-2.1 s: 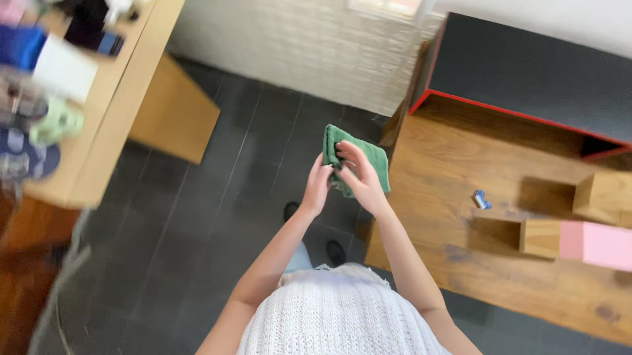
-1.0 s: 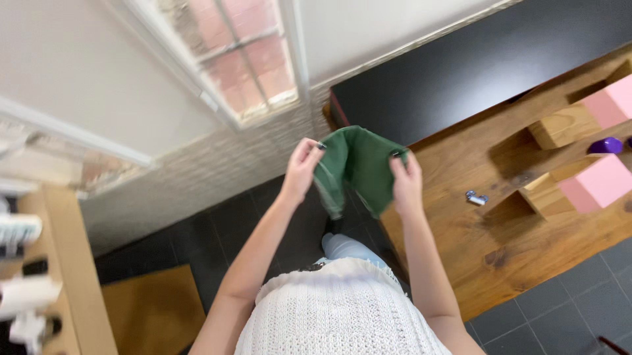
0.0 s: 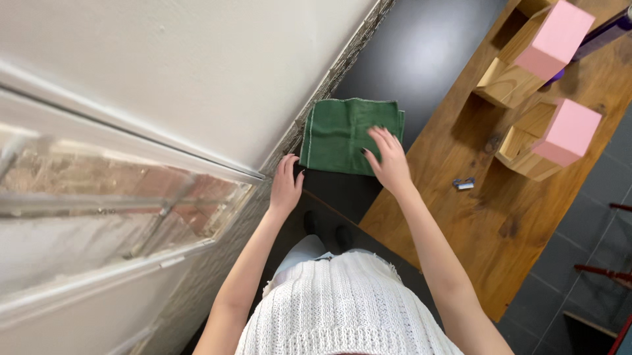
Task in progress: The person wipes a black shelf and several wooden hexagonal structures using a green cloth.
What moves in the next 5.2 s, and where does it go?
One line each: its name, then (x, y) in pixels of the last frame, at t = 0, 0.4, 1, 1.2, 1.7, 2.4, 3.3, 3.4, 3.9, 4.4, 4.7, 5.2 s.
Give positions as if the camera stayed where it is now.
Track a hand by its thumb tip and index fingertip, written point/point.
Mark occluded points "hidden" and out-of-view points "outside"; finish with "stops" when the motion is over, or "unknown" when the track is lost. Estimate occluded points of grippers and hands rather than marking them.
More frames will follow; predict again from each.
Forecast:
green cloth: (353, 136) (342, 157) (341, 129) (356, 163) (333, 144) (347, 122) (370, 150) (387, 129) (368, 113) (420, 65) (376, 88) (412, 69)
left hand: (302, 173)/(299, 159) (283, 153)/(286, 142) (279, 151)/(290, 147) (273, 151)/(290, 148) (275, 157)/(287, 154) (289, 174)/(287, 156) (305, 183)/(302, 164) (306, 184)/(302, 165) (313, 169)/(311, 153) (323, 160)/(323, 143) stops
right hand: (365, 151)/(366, 135) (316, 165)/(322, 139) (318, 138)/(326, 112) (335, 181)/(331, 153) (315, 153)/(313, 129) (331, 132)/(334, 106) (348, 164)/(341, 141) (367, 145)/(361, 120) (350, 121)/(348, 94) (390, 72)/(395, 49) (354, 91)/(356, 67) (384, 82)/(382, 59)

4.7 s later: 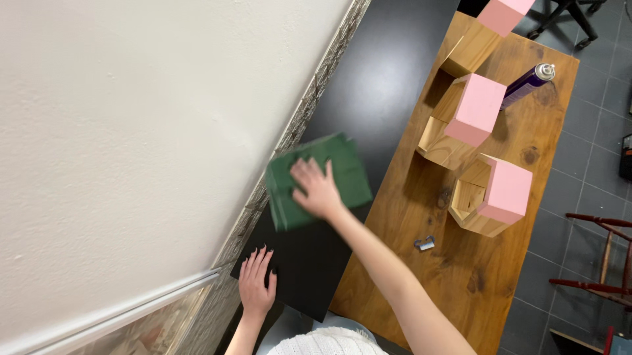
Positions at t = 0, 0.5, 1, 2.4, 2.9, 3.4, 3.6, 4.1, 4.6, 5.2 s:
green cloth: (318, 182) (351, 160) (325, 232) (336, 140) (379, 143) (338, 215) (366, 176) (326, 172) (372, 133) (327, 235)
right hand: (296, 189)/(295, 164) (325, 175)/(321, 152) (313, 250)/(296, 231) (315, 151)/(315, 124) (359, 148)/(359, 124) (319, 228)/(310, 203) (352, 191)/(344, 169) (308, 181)/(302, 158) (346, 137)/(351, 115) (312, 260)/(299, 235)

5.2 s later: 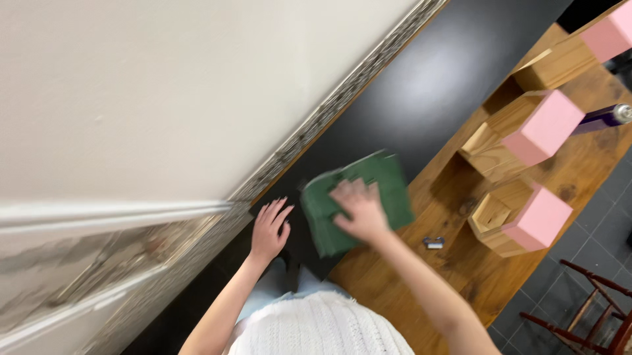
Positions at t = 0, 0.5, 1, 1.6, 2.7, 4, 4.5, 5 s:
green cloth: (357, 202) (329, 176) (352, 197) (305, 238) (306, 234) (326, 239) (343, 240) (363, 224)
left hand: (285, 221)/(291, 206) (272, 236)/(281, 228) (247, 236)/(243, 216) (253, 241)/(244, 212) (256, 239)/(250, 212) (252, 237)/(250, 211) (293, 237)/(304, 222) (325, 248)/(333, 228)
right hand: (335, 220)/(329, 193) (308, 180)/(314, 155) (328, 202)/(339, 179) (283, 258)/(275, 236) (284, 254)/(276, 230) (299, 258)/(294, 233) (344, 245)/(354, 226) (364, 228)/(382, 211)

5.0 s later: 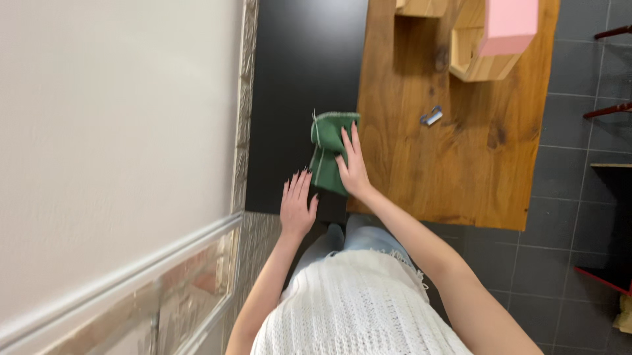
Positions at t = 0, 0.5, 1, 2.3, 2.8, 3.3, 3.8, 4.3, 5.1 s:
green cloth: (334, 151) outside (341, 95) (321, 201) (306, 202) (272, 198) (349, 210) (451, 264) outside
left hand: (317, 195)/(311, 173) (322, 188)/(318, 168) (322, 196)/(317, 175) (280, 284)/(279, 278) (280, 297)/(280, 290) (281, 287)/(281, 282) (290, 276)/(290, 270) (355, 262)/(356, 254) outside
right hand: (339, 153)/(341, 128) outside (347, 98)/(350, 70) (325, 229)/(303, 216) (301, 232)/(281, 231) (282, 228)/(264, 219) (344, 239)/(327, 228) (461, 262)/(445, 244) outside

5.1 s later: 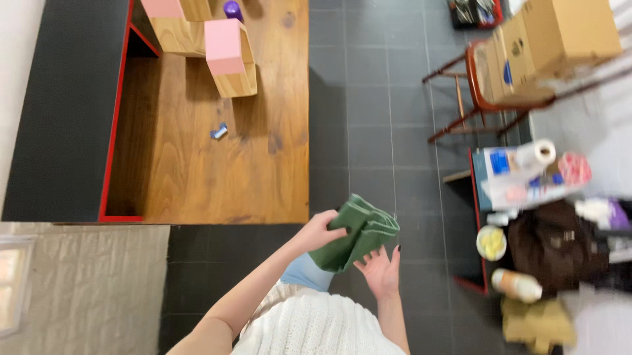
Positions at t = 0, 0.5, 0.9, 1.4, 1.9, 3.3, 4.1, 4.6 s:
green cloth: (354, 233) (439, 103) outside outside outside outside outside outside
left hand: (346, 228)/(344, 224) (430, 95)/(431, 90) outside outside outside outside outside outside
right hand: (399, 243)/(373, 235) (456, 109)/(439, 109) (434, 2)/outside outside outside outside outside outside

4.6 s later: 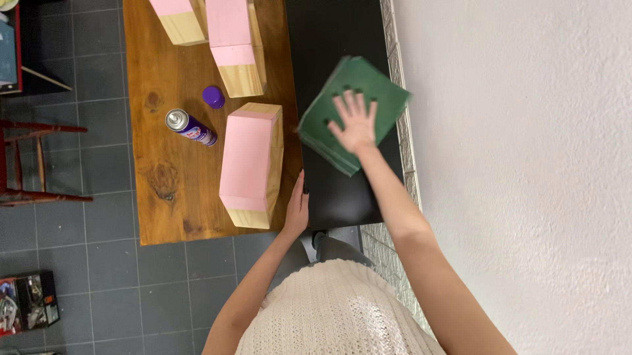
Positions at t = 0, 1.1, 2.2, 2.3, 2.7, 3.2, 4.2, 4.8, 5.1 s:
green cloth: (353, 114) (369, 174) (369, 132) (368, 94) (324, 99) (368, 77) (343, 75) (375, 111) (342, 59)
left hand: (304, 191)/(302, 172) (284, 142)/(285, 117) (280, 137)/(275, 112) (282, 138)/(276, 112) (279, 136)/(278, 112) stops
right hand: (329, 122)/(336, 97) (342, 184)/(345, 160) (343, 117)/(359, 95) (342, 83)/(357, 60) (296, 100)/(302, 72) (343, 66)/(356, 44) (316, 70)/(326, 43) (346, 104)/(355, 79) (315, 51)/(324, 28)

